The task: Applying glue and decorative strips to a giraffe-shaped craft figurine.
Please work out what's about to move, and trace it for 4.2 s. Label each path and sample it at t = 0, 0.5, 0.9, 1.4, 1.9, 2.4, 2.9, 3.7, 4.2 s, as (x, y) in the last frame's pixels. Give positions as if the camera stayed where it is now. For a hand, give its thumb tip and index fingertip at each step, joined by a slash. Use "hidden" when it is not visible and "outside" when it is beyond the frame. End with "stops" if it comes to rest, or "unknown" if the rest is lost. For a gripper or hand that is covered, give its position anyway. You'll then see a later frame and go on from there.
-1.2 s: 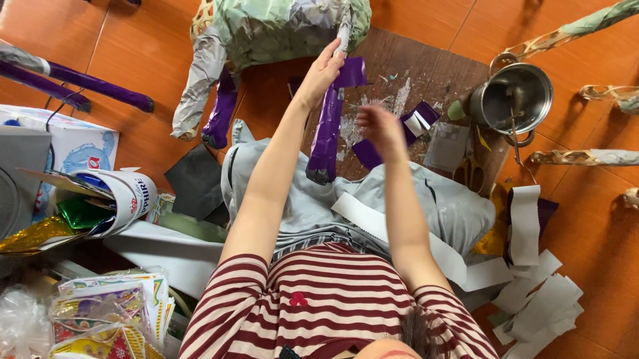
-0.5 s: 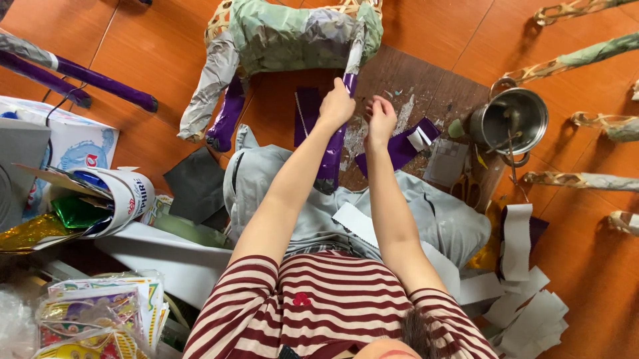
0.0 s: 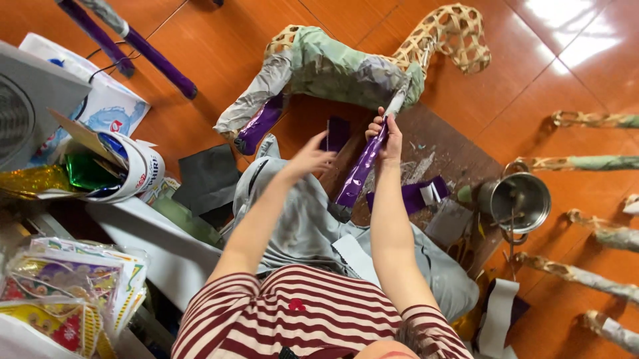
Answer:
paper-covered woven giraffe figurine: (339, 72) (357, 81) (401, 102) (383, 123) (372, 151) stops
grey-white paper sheet: hidden hidden hidden hidden hidden hidden (247, 223) (250, 241) (207, 203)
left hand: (332, 153)/(331, 138) (229, 109)/(238, 101) (331, 136)/(330, 121) (355, 145)/(377, 149) (334, 138)/(346, 135) (167, 196)/(165, 197) (188, 230)/(191, 226) (247, 217)/(246, 214) (177, 214)/(168, 218)
right hand: (393, 114)/(383, 109) (387, 193)/(372, 182) (517, 197)/(509, 181) (531, 244)/(545, 239) (518, 252)/(519, 254) (391, 200)/(392, 194) (391, 189)/(389, 190) (393, 195)/(392, 189) (370, 206)/(370, 200)

